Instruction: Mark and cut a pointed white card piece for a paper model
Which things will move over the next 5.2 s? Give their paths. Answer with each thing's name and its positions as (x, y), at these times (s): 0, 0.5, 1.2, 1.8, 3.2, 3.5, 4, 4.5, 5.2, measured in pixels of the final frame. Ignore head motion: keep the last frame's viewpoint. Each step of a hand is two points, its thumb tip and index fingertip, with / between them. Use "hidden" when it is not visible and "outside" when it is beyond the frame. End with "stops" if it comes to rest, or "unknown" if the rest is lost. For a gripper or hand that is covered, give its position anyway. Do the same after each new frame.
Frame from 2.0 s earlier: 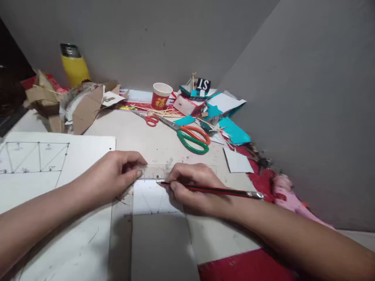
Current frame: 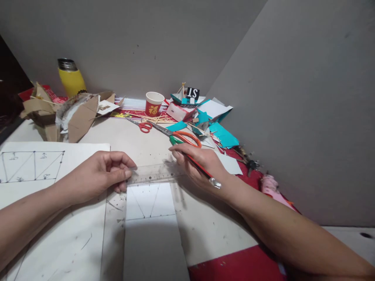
clear plastic ruler: (166, 173) (169, 174) (181, 176) stops
red and black pencil: (196, 164) (197, 183) (206, 170) (203, 169) (200, 173) stops
left hand: (137, 173)/(134, 173) (140, 174)/(141, 171) (153, 174)/(151, 167) (158, 174)/(158, 176) (155, 175)/(155, 176) (155, 175)/(156, 175) (156, 174)/(155, 173) stops
right hand: (176, 155)/(170, 158) (169, 171)/(168, 171) (180, 175)/(185, 177) (178, 173)/(183, 177) stops

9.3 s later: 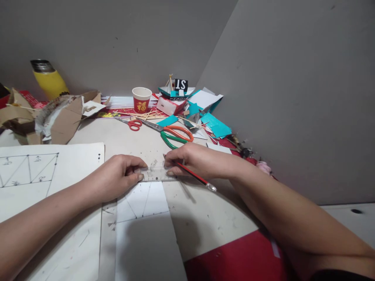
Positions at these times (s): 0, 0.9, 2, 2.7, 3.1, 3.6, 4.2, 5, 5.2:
clear plastic ruler: (171, 175) (170, 175) (169, 175) (169, 175) (169, 176) (168, 174) (169, 174) (164, 170) (156, 175)
red and black pencil: (190, 173) (191, 173) (190, 172) (190, 173) (191, 174) (190, 172) (190, 173) (204, 169) (198, 178)
left hand: (144, 176)/(148, 175) (142, 176)/(148, 173) (143, 176)/(148, 174) (146, 170)/(150, 173) (146, 170)/(150, 174) (142, 172)/(148, 172) (142, 172)/(148, 172) (143, 168)/(144, 174) (141, 184)/(143, 188)
right hand: (171, 174)/(175, 174) (169, 174)/(176, 175) (169, 174)/(175, 175) (169, 174)/(178, 175) (169, 174)/(175, 175) (169, 174)/(176, 175) (169, 174)/(176, 175) (170, 166)/(173, 172) (166, 169)/(160, 174)

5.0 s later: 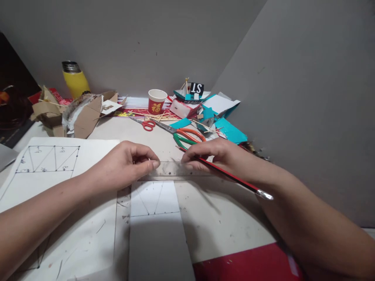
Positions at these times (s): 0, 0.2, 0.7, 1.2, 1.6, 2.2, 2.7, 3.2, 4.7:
clear plastic ruler: (180, 169) (173, 173) (149, 147) (129, 172) (133, 176) (138, 184) (136, 182) (138, 181) (141, 181)
red and black pencil: (223, 171) (217, 179) (231, 168) (199, 182) (197, 182) (196, 183) (193, 184) stops
left hand: (160, 165)/(159, 171) (158, 180)/(159, 185) (158, 181)/(142, 181) (152, 212)/(139, 216) (147, 208)/(129, 226) (143, 222)/(143, 177) (149, 218)/(138, 172) (147, 216)/(140, 170) (149, 218)/(145, 171)
right hand: (186, 166)/(189, 172) (183, 168)/(177, 172) (198, 148)/(194, 139) (173, 168)/(167, 164) (173, 169)/(166, 166) (171, 169)/(164, 165) stops

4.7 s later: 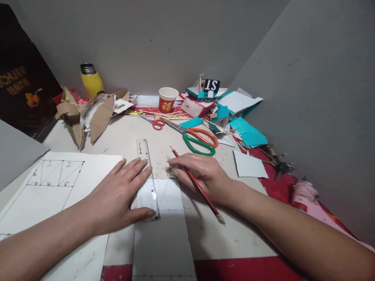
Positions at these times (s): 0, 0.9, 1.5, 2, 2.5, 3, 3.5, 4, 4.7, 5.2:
clear plastic ruler: (148, 178) (147, 178) (148, 178) (146, 177) (146, 177) (145, 178) (146, 178) (148, 179) (131, 181) (129, 179)
red and black pencil: (197, 184) (195, 190) (192, 191) (193, 189) (193, 190) (193, 190) (194, 191) (195, 183) (196, 183) (201, 181)
left hand: (153, 213)/(152, 169) (140, 173)/(138, 154) (143, 179)/(141, 156) (163, 236)/(155, 196) (163, 238)/(155, 199) (163, 236)/(155, 199) (160, 232)/(156, 204) (132, 188)/(156, 177) (131, 184)/(146, 182) (120, 177)/(134, 178)
right hand: (175, 171)/(169, 166) (172, 178)/(164, 174) (167, 185)/(157, 178) (168, 181)/(158, 175) (168, 182)/(157, 175) (168, 181)/(157, 175) (168, 181)/(158, 175) (170, 177)/(162, 169) (172, 173)/(164, 168) (176, 170)/(167, 165)

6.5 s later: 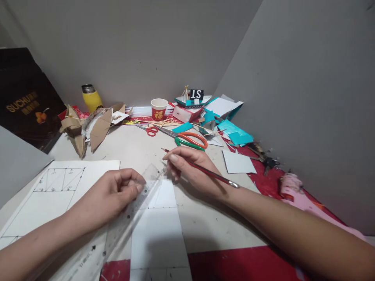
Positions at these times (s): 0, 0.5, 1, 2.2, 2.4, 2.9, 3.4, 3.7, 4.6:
clear plastic ruler: (128, 212) (135, 220) stops
red and black pencil: (200, 168) (196, 168) (194, 169) (192, 173) (192, 173) (191, 174) (196, 170) (200, 168) (193, 172)
left hand: (150, 184)/(146, 191) (147, 193)/(145, 184) (145, 194)/(143, 184) (150, 204)/(153, 185) (146, 204)/(153, 188) (146, 208)/(155, 185) (144, 209)/(154, 185) (146, 209)/(154, 186) (147, 211)/(150, 184)
right hand: (168, 155)/(165, 162) (166, 157)/(163, 165) (163, 160)/(162, 167) (163, 162)/(163, 176) (163, 163)/(163, 176) (164, 166)/(162, 170) (165, 160)/(156, 162) (167, 160)/(157, 165) (169, 180)/(165, 182)

